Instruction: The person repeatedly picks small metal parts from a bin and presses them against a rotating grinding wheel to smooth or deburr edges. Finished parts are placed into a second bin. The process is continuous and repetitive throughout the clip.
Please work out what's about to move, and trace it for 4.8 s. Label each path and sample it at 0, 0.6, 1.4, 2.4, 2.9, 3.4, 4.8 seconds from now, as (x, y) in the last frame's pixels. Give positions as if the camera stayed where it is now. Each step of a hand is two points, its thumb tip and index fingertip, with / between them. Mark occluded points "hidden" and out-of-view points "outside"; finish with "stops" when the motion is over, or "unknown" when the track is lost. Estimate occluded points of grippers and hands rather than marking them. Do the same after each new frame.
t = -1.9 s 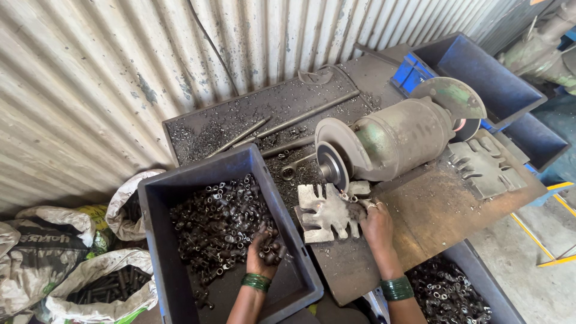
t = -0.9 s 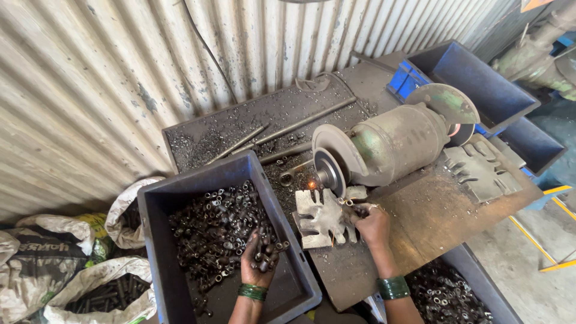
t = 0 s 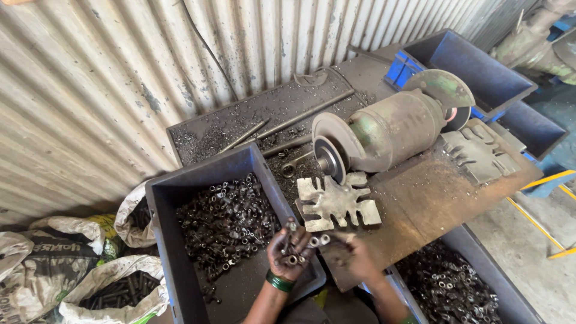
handful of small metal parts: (293, 248) (287, 246) (281, 252) (278, 246) (285, 249) (300, 254) (283, 250)
small metal sleeve: (325, 239) (353, 206) (350, 193) (349, 193) hidden hidden hidden
small metal sleeve: hidden hidden hidden hidden hidden (306, 241) (350, 194)
left hand: (282, 231)/(291, 223) (273, 231)/(280, 223) (270, 238)/(273, 230) (266, 232)/(273, 221) (271, 230)/(277, 227) (298, 231)/(300, 233) (271, 240)/(274, 230)
right hand: (337, 245)/(331, 235) (352, 214)/(361, 203) (361, 203)/(361, 192) (352, 209)/(357, 198) (417, 243)/(416, 232) (314, 252)/(310, 231) (361, 203)/(360, 192)

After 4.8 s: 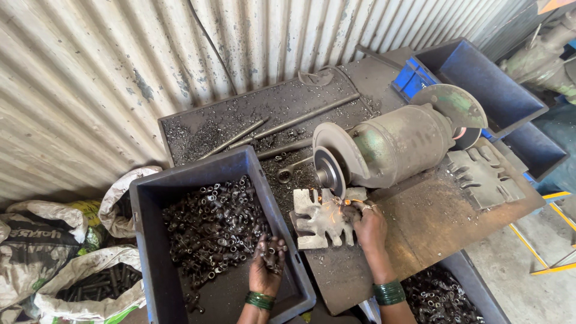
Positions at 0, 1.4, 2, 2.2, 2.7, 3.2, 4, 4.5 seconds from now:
handful of small metal parts: (272, 256) (300, 265) hidden hidden hidden hidden hidden hidden
handful of small metal parts: hidden hidden hidden hidden hidden hidden (216, 228) (300, 266)
small metal sleeve: hidden (306, 259) (348, 202) (341, 199) (344, 200) (344, 200) hidden hidden
left hand: (260, 245)/(265, 234) (302, 242)/(304, 238) (241, 245)/(225, 222) (228, 238)/(223, 226) (233, 244)/(221, 236) (232, 240)/(222, 230) (231, 231)/(226, 221) (303, 272)/(298, 223)
right hand: (356, 213)/(356, 202) (314, 276)/(315, 249) (355, 215)/(358, 207) (351, 211)/(352, 201) (354, 209)/(354, 198) (348, 210)/(353, 202) (418, 261)/(422, 253) (358, 235)/(357, 211)

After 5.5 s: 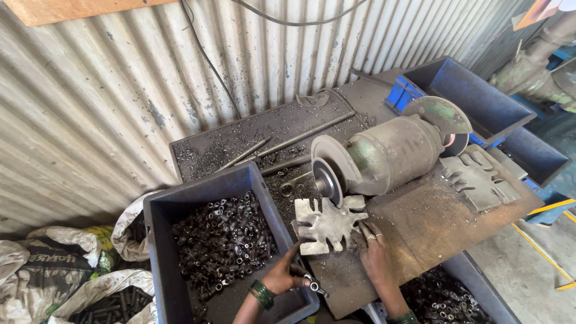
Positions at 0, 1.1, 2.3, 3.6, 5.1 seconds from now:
handful of small metal parts: (307, 280) (275, 274) (274, 279) (272, 270) hidden
left hand: (310, 285)/(300, 239) (268, 254)/(272, 250) (269, 263)/(271, 255) (269, 256)/(270, 245) (228, 224)/(205, 209)
right hand: (363, 243)/(362, 222) (352, 229)/(356, 220) (359, 227)/(356, 214) (357, 223)/(356, 209) (362, 244)/(355, 224)

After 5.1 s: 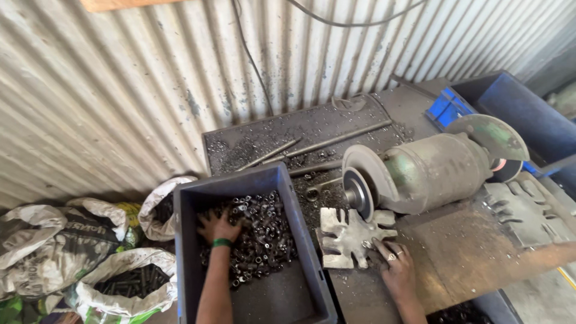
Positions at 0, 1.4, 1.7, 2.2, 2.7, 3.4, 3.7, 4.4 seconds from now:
handful of small metal parts: hidden hidden hidden (219, 217) (210, 211) (289, 269) (292, 281) (274, 268)
small metal sleeve: (367, 244) (367, 226) (368, 230) (365, 224) (382, 232) hidden hidden hidden
small metal sleeve: hidden hidden hidden hidden hidden (304, 250) (307, 259) (367, 229)
left hand: (248, 219)/(228, 201) (233, 222)/(219, 204) (234, 219)/(220, 203) (234, 216)/(222, 200) (217, 200)/(211, 191) (293, 248)/(299, 239) (294, 255)/(300, 249) (260, 255)/(271, 247)
right hand: (383, 260)/(377, 238) (373, 237)/(377, 228) (369, 242)/(376, 236) (375, 238)/(377, 228) (387, 247)/(391, 240) (330, 274)/(332, 245) (313, 268)/(307, 250) (376, 242)/(378, 232)

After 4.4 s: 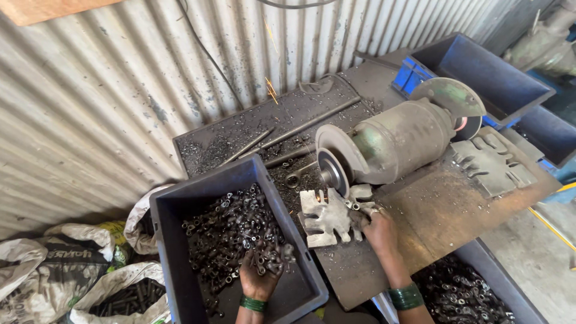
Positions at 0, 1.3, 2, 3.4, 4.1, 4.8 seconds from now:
handful of small metal parts: (268, 259) (271, 260) (284, 266) (297, 276) (301, 278) (301, 279)
left hand: (252, 249)/(262, 240) (261, 246)/(270, 240) (282, 249)/(289, 235) (303, 263)/(302, 235) (307, 266)/(305, 234) (295, 249)/(304, 232)
right hand: (362, 217)/(363, 207) (359, 212)/(365, 204) (358, 206)/(365, 201) (360, 226)/(367, 213) (368, 225)/(371, 211) (304, 266)/(303, 251)

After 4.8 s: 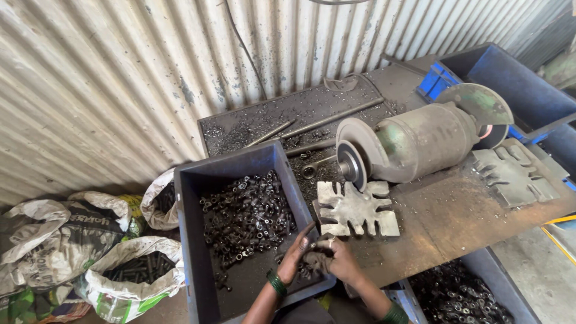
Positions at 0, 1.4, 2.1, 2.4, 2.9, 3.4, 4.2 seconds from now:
handful of small metal parts: (307, 267) (288, 257) (294, 259) (296, 257) (295, 252) (291, 251) (284, 250)
small metal sleeve: (314, 246) (364, 204) (367, 203) (363, 200) (372, 203) (359, 197) hidden
left hand: (304, 238)/(313, 224) (284, 242)/(287, 232) (293, 249)/(289, 234) (296, 249)/(293, 231) (295, 240)/(295, 227) (289, 241)/(290, 227) (287, 239)/(289, 225)
right hand: (311, 255)/(311, 241) (372, 219)/(374, 207) (378, 213)/(379, 203) (372, 210)/(376, 202) (372, 214)/(378, 208) (371, 207)/(374, 198) (419, 225)/(406, 218)

